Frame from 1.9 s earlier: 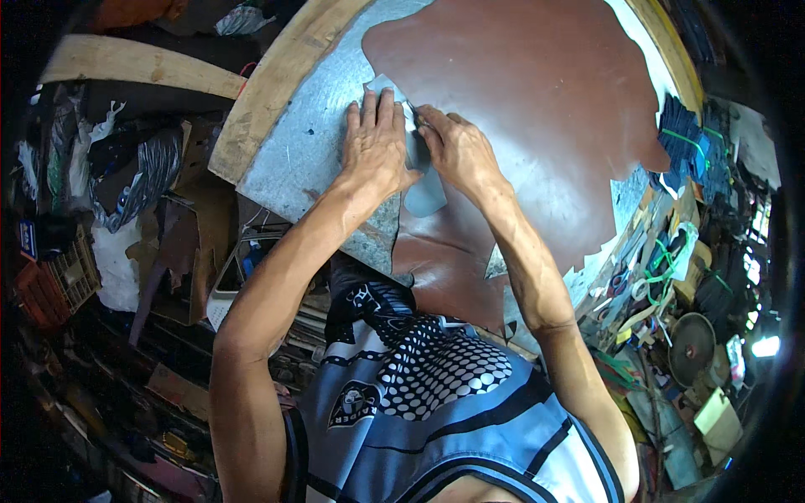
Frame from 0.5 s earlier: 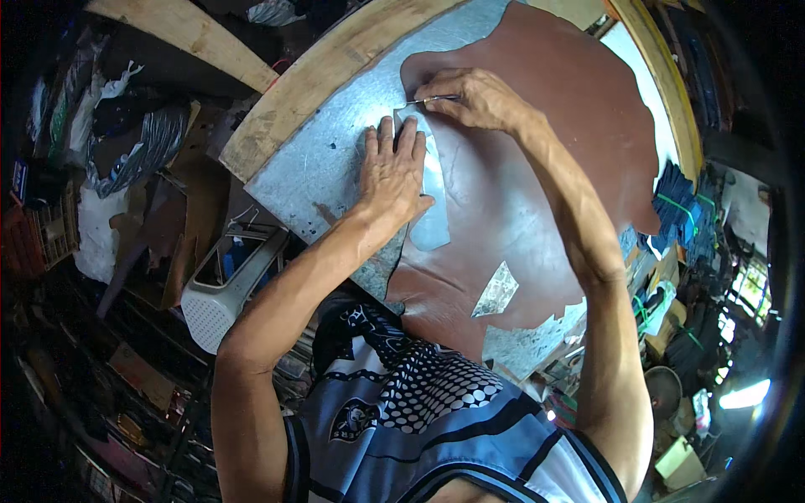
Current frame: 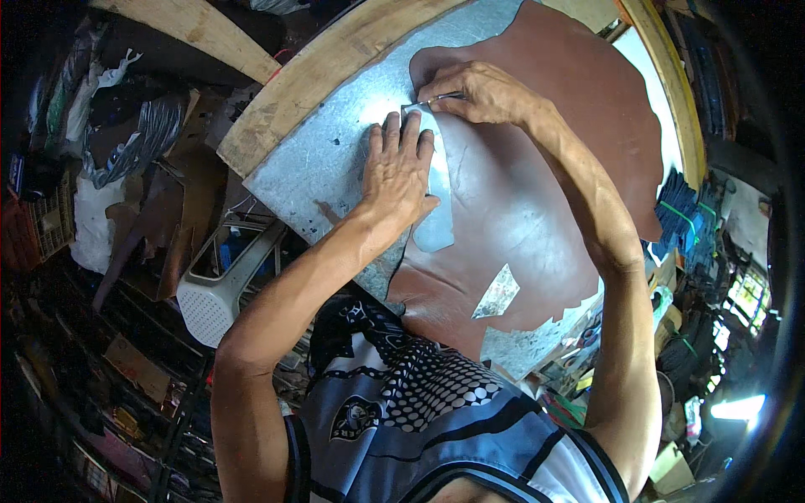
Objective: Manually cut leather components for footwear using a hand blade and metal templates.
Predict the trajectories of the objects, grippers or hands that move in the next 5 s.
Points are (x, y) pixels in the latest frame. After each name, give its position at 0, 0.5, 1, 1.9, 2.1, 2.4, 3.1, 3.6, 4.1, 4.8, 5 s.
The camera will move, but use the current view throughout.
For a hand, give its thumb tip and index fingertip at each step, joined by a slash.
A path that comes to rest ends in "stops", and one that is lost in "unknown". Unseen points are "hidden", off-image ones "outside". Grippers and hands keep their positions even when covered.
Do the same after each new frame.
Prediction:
small hand cutting blade: (438, 98) (425, 103) (440, 93) (454, 276) (448, 265) (444, 247) (445, 240) (433, 242) (490, 254) (515, 260) (519, 254)
curved metal template: (439, 176) (439, 176) (439, 176) (439, 176) (439, 176) (439, 176) (439, 176) (431, 176) (506, 197) (529, 213) (530, 209)
curved brown leather shoe piece: hidden hidden hidden hidden hidden hidden hidden hidden (441, 188) (325, 126) (315, 141)
left hand: (433, 198)/(425, 131) (431, 198)/(424, 130) (431, 197)/(425, 130) (433, 205)/(429, 172) (434, 219)/(431, 170) (432, 220)/(431, 168) (432, 218)/(431, 168) (432, 139)/(421, 85) (452, 117)/(434, 90) (254, 148)/(257, 154) (273, 157)/(257, 151)
right hand: (437, 107)/(422, 96) (437, 105)/(424, 95) (460, 95)/(447, 89) (454, 286)/(463, 267) (457, 282)/(456, 260) (466, 259)/(454, 243) (471, 251)/(459, 237) (416, 248)/(454, 219) (465, 247)/(506, 239) (503, 255)/(523, 254) (509, 248)/(523, 251)

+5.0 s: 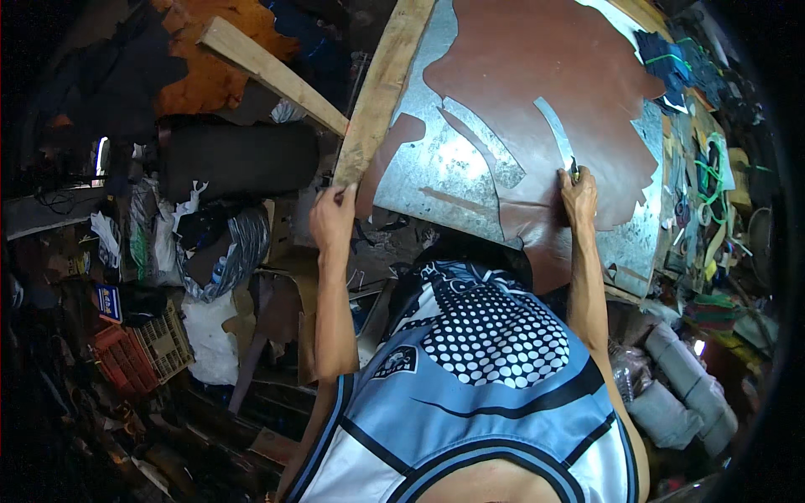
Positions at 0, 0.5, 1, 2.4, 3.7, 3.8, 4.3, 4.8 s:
small hand cutting blade: (575, 171) (580, 156) (572, 150) (578, 201) (492, 153) (494, 153) (489, 173) (503, 187)
curved metal template: (558, 133) (562, 132) (556, 131) (566, 146) (453, 141) (455, 141) (447, 150) (452, 145)
large brown leather hide: (547, 111) (547, 111) (547, 111) (542, 106) (524, 101) stops
curved brown leather shoe piece: (381, 157) (370, 128) (347, 148) stops
left hand: (359, 184)/(345, 190) (379, 141)/(354, 139) (496, 188)/(482, 174) (525, 219)/(512, 189) (450, 154)/(414, 135) (452, 154)/(413, 135) (445, 166)/(402, 149) (450, 154)/(405, 135)
right hand: (564, 170)/(577, 168) (568, 158)/(581, 164) (560, 159)/(572, 159) (568, 184)/(567, 180) (492, 164)/(477, 146) (492, 165)/(476, 148) (492, 176)/(479, 154) (492, 194)/(491, 163)

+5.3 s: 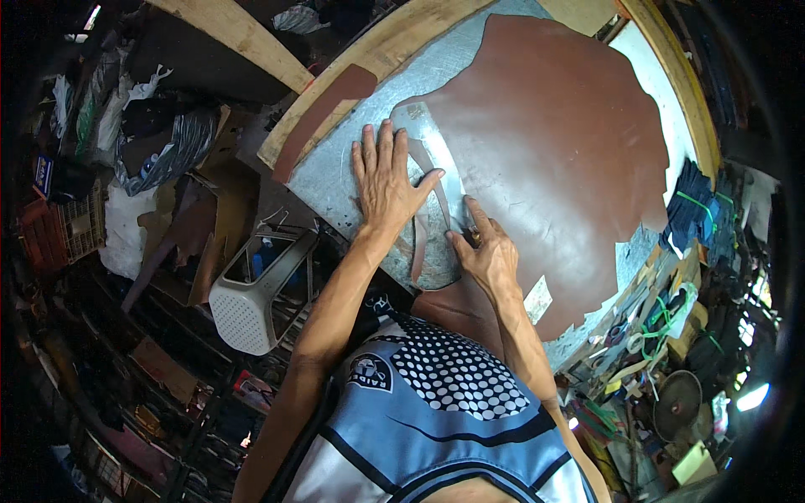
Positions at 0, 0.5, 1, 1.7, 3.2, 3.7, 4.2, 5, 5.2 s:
small hand cutting blade: (473, 235) (473, 236) (473, 236) (481, 232) (413, 137) (423, 153) (430, 148) stops
curved metal template: (441, 157) (441, 157) (444, 160) (450, 165) (463, 171) stops
left hand: (439, 175)/(400, 132) (433, 167)/(402, 128) (436, 169)/(407, 125) (441, 174)/(426, 150) (502, 141)/(465, 106) (496, 142)/(457, 110) (489, 125)/(447, 105) (485, 121)/(437, 110) (483, 116)/(438, 107)
right hand: (454, 236)/(471, 200) (454, 237)/(472, 202) (460, 234)/(471, 199) (476, 238)/(481, 213) (410, 149)/(421, 132) (419, 164)/(427, 147) (435, 161)/(432, 141) (436, 155)/(428, 139) (444, 153)/(436, 140)

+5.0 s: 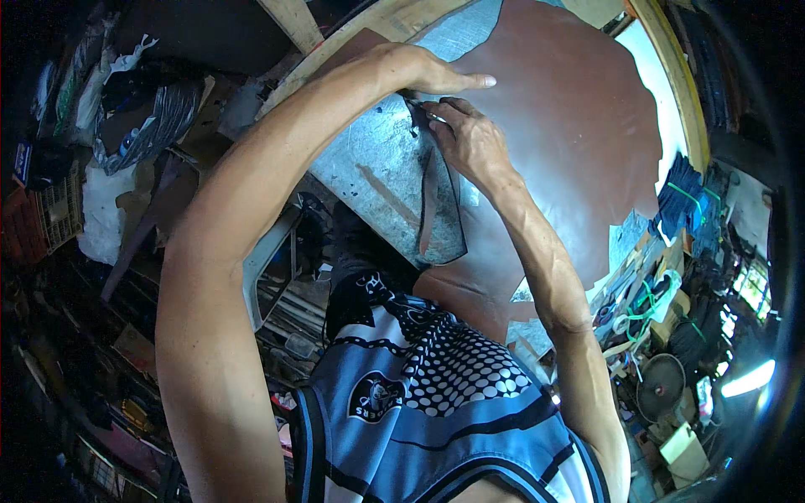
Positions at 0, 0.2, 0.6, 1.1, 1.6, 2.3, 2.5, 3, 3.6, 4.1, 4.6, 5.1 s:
small hand cutting blade: (431, 114) (438, 115) (446, 114) (449, 114) (445, 124) (462, 173) (463, 172) (465, 189) (470, 232) (449, 219) (452, 291) (473, 189)
thin brown leather scrap strip: (429, 205) (429, 205) (429, 205) (429, 205) (429, 205) (429, 205) (429, 205) (429, 205) (429, 205) (447, 199) hidden hidden
left hand: (493, 94)/(438, 80) (491, 88)/(439, 78) (417, 117)/(423, 98) (420, 119)/(425, 100) (422, 118)/(426, 98) (426, 118)/(428, 94) (445, 136)/(439, 96) (452, 156)/(443, 102) (459, 159)/(451, 105) (464, 160)/(459, 95) (470, 162)/(462, 95) (469, 165)/(459, 107)
right hand: (438, 125)/(430, 109) (447, 123)/(438, 110) (451, 121)/(442, 107) (462, 123)/(453, 108) (455, 136)/(451, 120) (467, 183)/(466, 166) (467, 183)/(467, 166) (470, 203)/(470, 187) (470, 237)/(474, 219) (440, 221)/(458, 216) (441, 298)/(451, 285) (471, 211)/(480, 202)

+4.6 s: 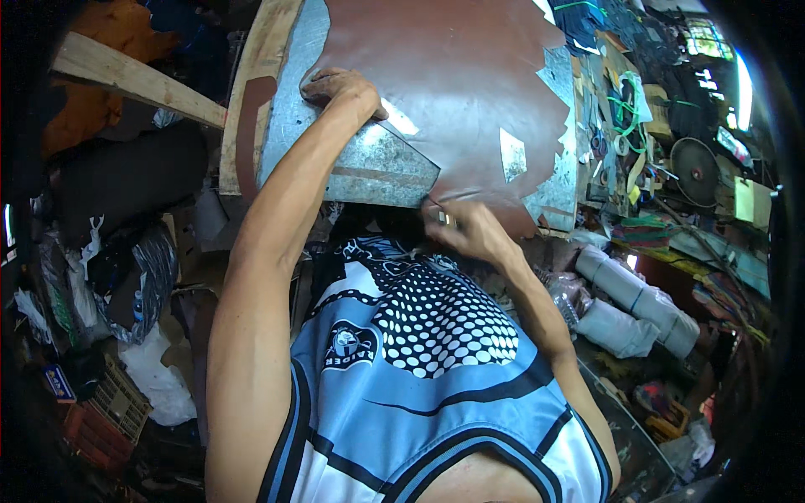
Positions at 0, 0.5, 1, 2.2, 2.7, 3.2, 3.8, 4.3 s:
small hand cutting blade: (441, 216) (402, 133) (498, 148) (289, 86) (293, 83) (297, 81) (313, 67) (323, 79)
left hand: (383, 116)/(340, 76) (385, 118)/(346, 86) (378, 119)/(334, 84) (368, 129)/(321, 98) (367, 127)/(320, 95) (365, 129)/(319, 97) (364, 129)/(319, 98) (370, 133)/(321, 96)
right hand: (436, 228)/(437, 213) (414, 149)/(415, 138) (486, 164)/(494, 150) (296, 78)/(287, 83) (300, 73)/(289, 77) (309, 72)/(297, 73) (322, 61)/(311, 60) (331, 83)/(321, 71)

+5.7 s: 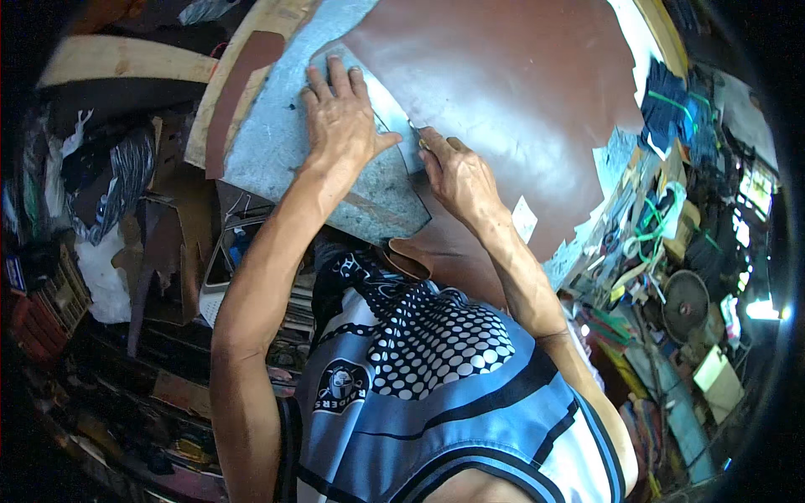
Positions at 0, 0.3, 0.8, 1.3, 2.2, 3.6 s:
small hand cutting blade: (419, 137) (426, 174) (437, 193) (428, 173) (420, 172) (419, 153)
left hand: (394, 136)/(352, 69) (388, 131)/(348, 67) (388, 129)/(349, 66) (398, 140)/(374, 90) (397, 150)/(375, 84) (313, 34)/(311, 30)
right hand: (428, 152)/(426, 132) (433, 188)/(435, 169) (439, 202)/(442, 185) (456, 181)/(444, 168) (446, 174)/(433, 162) (409, 155)/(427, 134)

